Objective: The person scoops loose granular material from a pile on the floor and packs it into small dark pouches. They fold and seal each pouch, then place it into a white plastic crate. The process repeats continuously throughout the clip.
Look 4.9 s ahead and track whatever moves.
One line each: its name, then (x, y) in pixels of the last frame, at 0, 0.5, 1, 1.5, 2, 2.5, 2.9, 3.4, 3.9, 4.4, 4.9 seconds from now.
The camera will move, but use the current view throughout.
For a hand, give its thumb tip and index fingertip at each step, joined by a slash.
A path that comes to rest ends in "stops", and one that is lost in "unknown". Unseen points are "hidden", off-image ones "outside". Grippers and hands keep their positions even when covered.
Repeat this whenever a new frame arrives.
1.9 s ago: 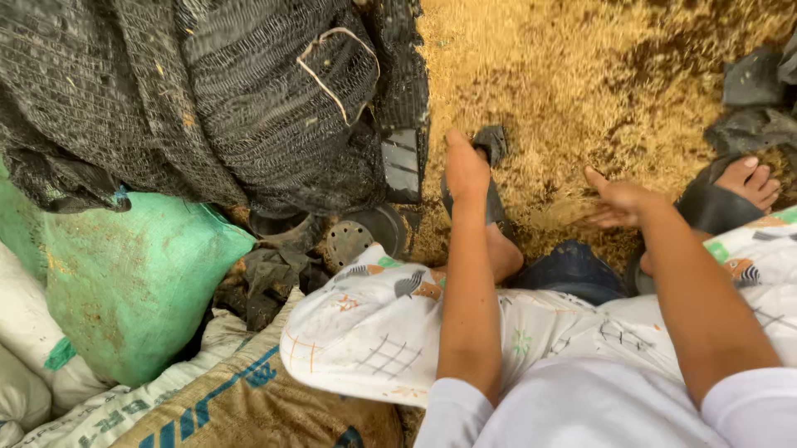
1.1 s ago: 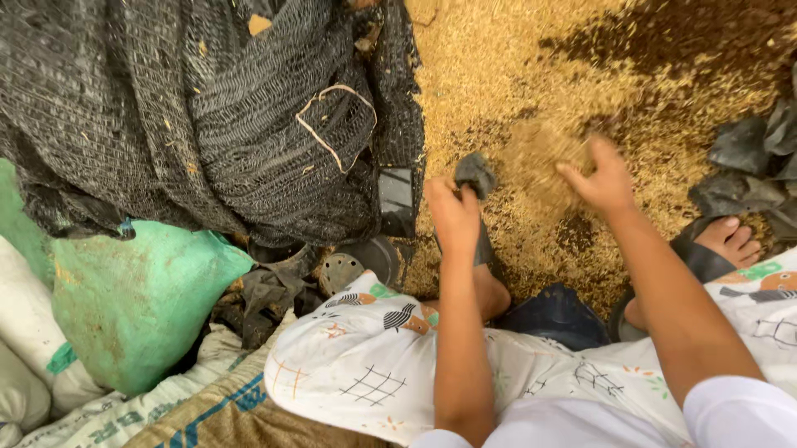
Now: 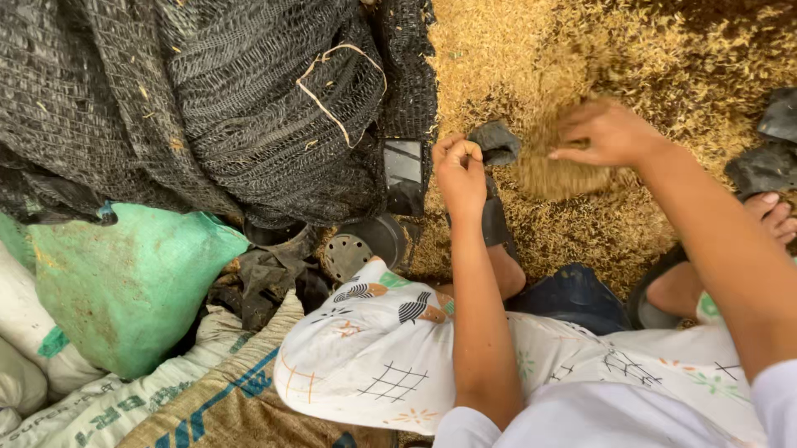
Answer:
small dark plastic pouch: (494, 142) (496, 154) (483, 143) (472, 137) (510, 145) (546, 161) (567, 154) (517, 122) (515, 125) (532, 138) (474, 137)
left hand: (475, 158)/(480, 157) (477, 163)/(487, 166) (466, 159)/(478, 161) (464, 159)/(468, 153) (497, 162)/(504, 154) (526, 178)/(531, 169) (545, 170)/(553, 157) (512, 142)/(511, 120) (514, 140)/(508, 123) (528, 147)/(523, 132) (482, 145)/(471, 135)
right hand: (557, 146)/(562, 130) (549, 178)/(568, 145) (570, 187)/(556, 172) (541, 187)/(530, 153) (672, 175)/(695, 137) (561, 239)/(552, 208) (616, 181)/(588, 151) (559, 146)/(536, 125) (601, 127)/(618, 84) (646, 145)/(691, 113) (527, 206)/(508, 182)

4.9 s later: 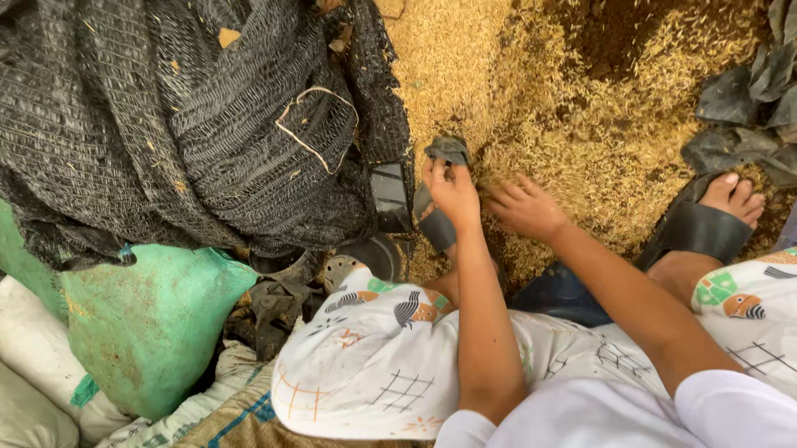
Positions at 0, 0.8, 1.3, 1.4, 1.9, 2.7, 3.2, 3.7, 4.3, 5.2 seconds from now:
small dark plastic pouch: (447, 151) (459, 138) (439, 150) (434, 150) (448, 152) (567, 165) (567, 153) (562, 142) (544, 133) (536, 140)
left hand: (455, 157)/(444, 149) (467, 151)/(458, 144) (448, 154)/(440, 148) (443, 159)/(435, 154) (454, 158)/(445, 153) (550, 179)/(544, 171) (523, 151)/(522, 148) (541, 144)/(542, 149) (515, 142)/(519, 138) (499, 149)/(504, 142)
right hand: (507, 209)/(485, 188) (584, 152)/(606, 137) (497, 213)/(493, 178) (498, 228)/(482, 200) (539, 129)/(560, 70) (569, 164)/(584, 132) (578, 149)/(566, 139) (577, 151)/(568, 136) (571, 153)/(568, 142) (582, 148)/(588, 142)

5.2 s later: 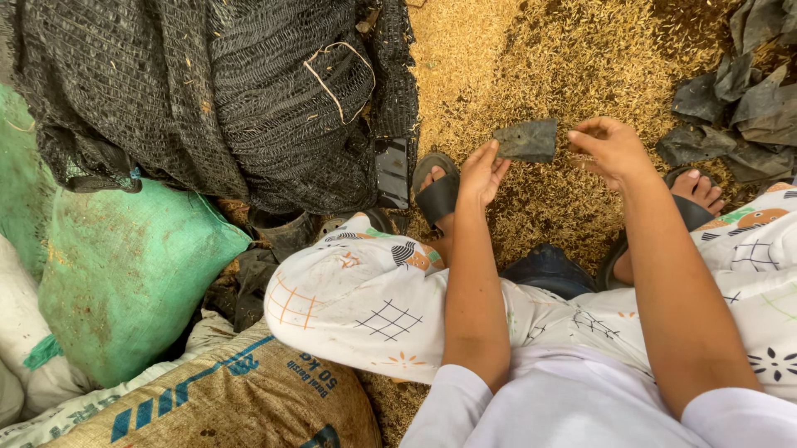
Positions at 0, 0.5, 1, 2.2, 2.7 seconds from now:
small dark plastic pouch: (527, 141) (531, 161) (530, 159) (523, 166) (515, 154)
left hand: (494, 145)/(499, 141) (528, 149)/(502, 136) (513, 162)/(522, 155) (527, 176)/(521, 148) (511, 163)/(495, 140)
right hand: (566, 138)/(572, 136) (544, 161)/(555, 151) (546, 161)/(564, 136) (532, 160)/(531, 144) (536, 173)/(537, 153)

